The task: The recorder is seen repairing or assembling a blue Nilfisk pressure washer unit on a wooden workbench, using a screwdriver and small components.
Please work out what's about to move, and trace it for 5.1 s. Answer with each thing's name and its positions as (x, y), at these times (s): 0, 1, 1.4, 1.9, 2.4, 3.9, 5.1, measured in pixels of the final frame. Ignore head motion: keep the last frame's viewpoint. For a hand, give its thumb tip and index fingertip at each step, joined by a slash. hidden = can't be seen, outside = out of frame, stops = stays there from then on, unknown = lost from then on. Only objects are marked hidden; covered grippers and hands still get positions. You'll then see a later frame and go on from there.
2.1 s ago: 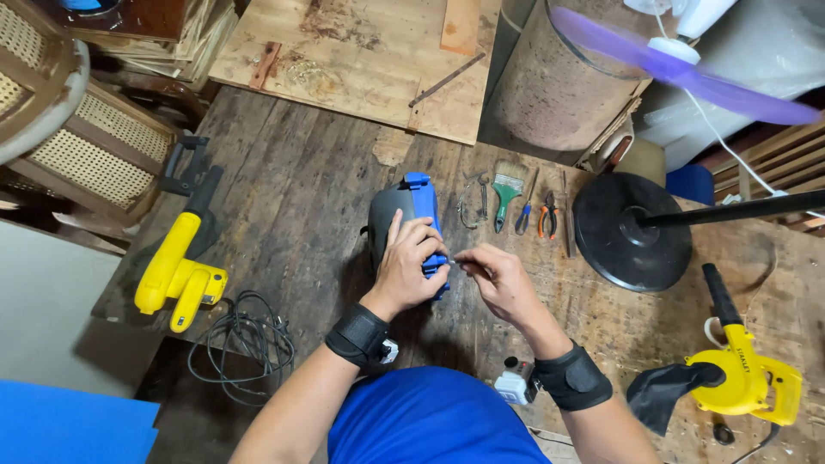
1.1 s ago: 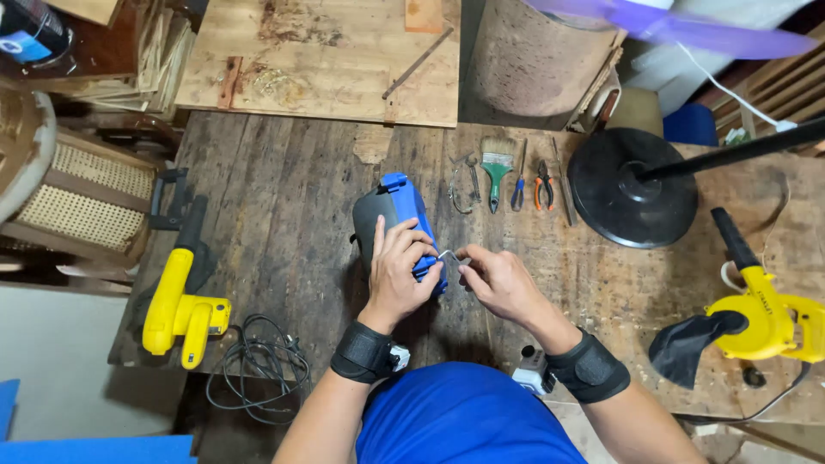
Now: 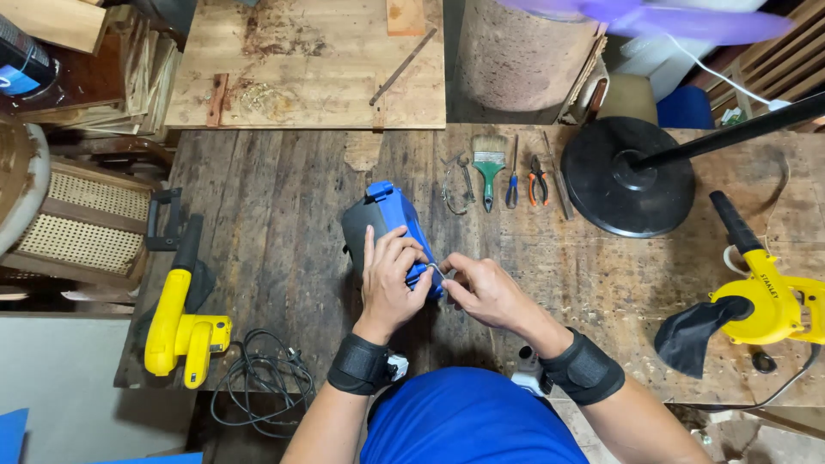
silver L-shaped hex key: (440, 271) (440, 269) (448, 278) (449, 285) (447, 288) (436, 265) (430, 265)
right hand: (444, 284)/(444, 273) (446, 284)/(443, 275) (455, 309)/(439, 252) (455, 312)/(437, 264) (452, 313)/(438, 265) (443, 263)/(441, 264) (437, 257)/(457, 281)

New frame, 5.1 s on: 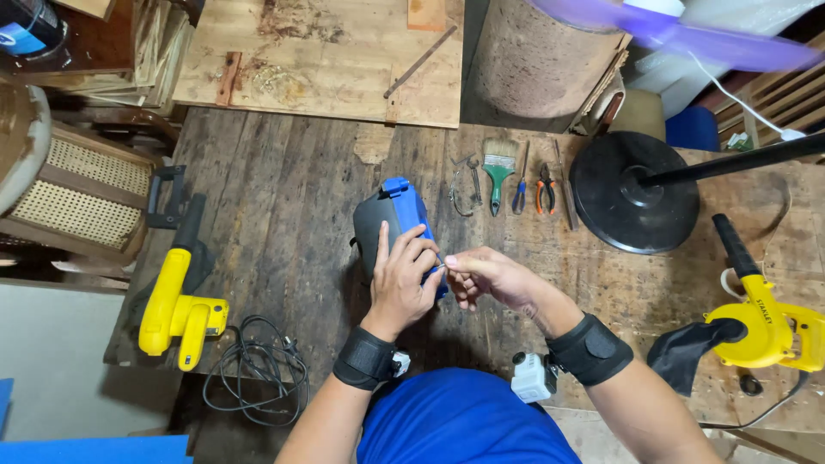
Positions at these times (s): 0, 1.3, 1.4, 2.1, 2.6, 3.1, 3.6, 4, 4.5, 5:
silver L-shaped hex key: (443, 266) (445, 271) (444, 272) (442, 265) (440, 246) (451, 263) stops
right hand: (452, 259)/(469, 284) (449, 285)/(460, 275) (449, 283)/(460, 282) (444, 261)/(449, 285) (444, 264)/(445, 269) (452, 276)/(450, 267) (454, 267)/(449, 267) (467, 271)/(460, 263) (475, 264)/(466, 256) (472, 265)/(464, 258)

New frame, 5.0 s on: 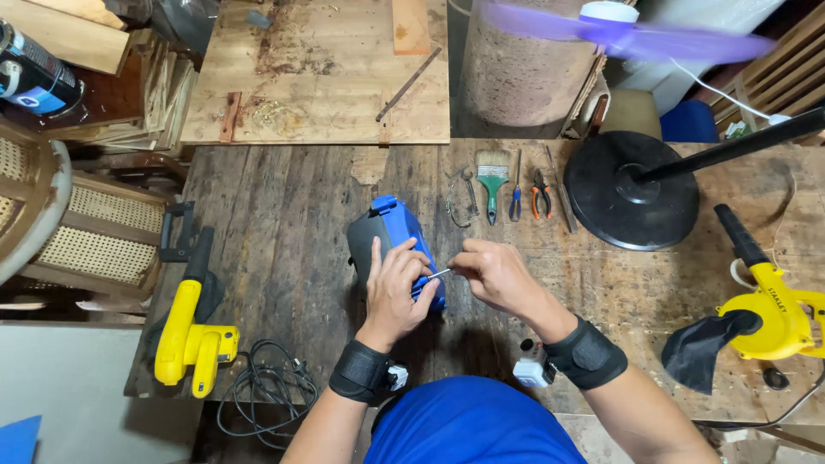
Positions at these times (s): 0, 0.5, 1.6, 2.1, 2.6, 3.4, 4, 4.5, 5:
blue and grey Nilfisk pressure washer unit: (394, 253) (393, 255) (405, 258) (411, 265) (407, 257) stops
right hand: (463, 271)/(454, 265) (466, 281)/(460, 268) (457, 266)/(464, 282) (462, 272)/(467, 267) (464, 256)/(467, 277) (462, 272)/(471, 266) (459, 260)/(468, 277) (464, 270)/(467, 264) (462, 272)/(462, 274)

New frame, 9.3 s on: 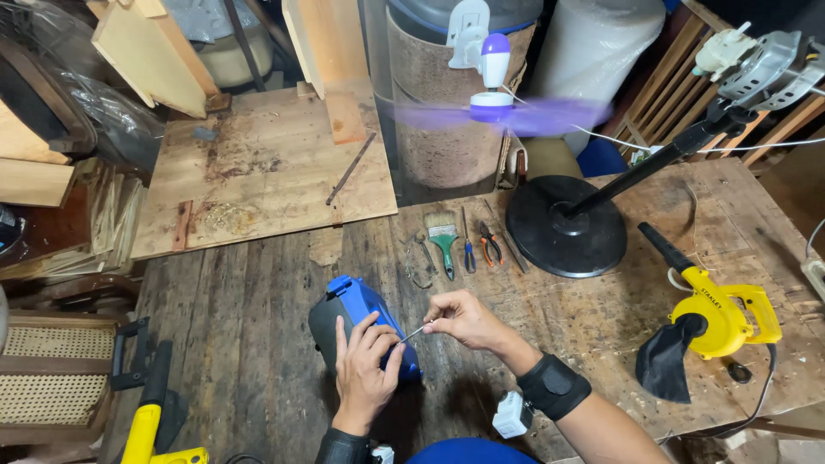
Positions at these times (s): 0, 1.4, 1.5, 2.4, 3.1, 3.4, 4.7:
silver L-shaped hex key: (415, 333) (413, 335) (413, 336) (417, 333) (415, 338) (415, 334) (444, 324)
right hand: (426, 330)/(430, 328) (424, 322)/(440, 336) (423, 325)/(437, 335) (434, 332)/(426, 326) (424, 324)/(433, 335) (427, 329)/(426, 324) (460, 311)/(454, 306)

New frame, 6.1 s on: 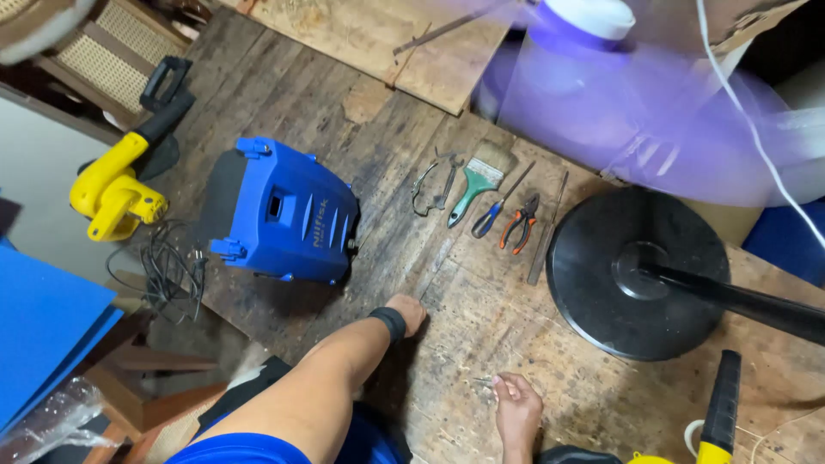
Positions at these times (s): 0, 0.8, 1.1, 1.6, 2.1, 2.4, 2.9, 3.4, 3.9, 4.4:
blue and grey Nilfisk pressure washer unit: (281, 213) (294, 192) (310, 187) (305, 206) (291, 216) (317, 225) (320, 229) (323, 271) stops
silver L-shaped hex key: (487, 380) (478, 352) (442, 342) (415, 352) (401, 335) (375, 289) (359, 286) (347, 268) (330, 252) (342, 246)
left hand: (413, 320)/(413, 319) (346, 225)/(336, 201) (312, 230)/(307, 205) (281, 256)/(289, 251) (238, 258)/(251, 244) (270, 224)/(277, 173) (289, 196)/(299, 176) (282, 240)/(290, 225) (280, 249)/(291, 227) (303, 244)/(308, 239)
right hand: (496, 379)/(498, 376) (485, 357)/(488, 356) (449, 347)/(453, 348) (425, 364)/(428, 363) (404, 339)/(407, 336) (386, 303)/(392, 301) (374, 291)/(376, 290) (363, 274)/(364, 271) (345, 263)/(348, 256) (350, 253)/(353, 248)

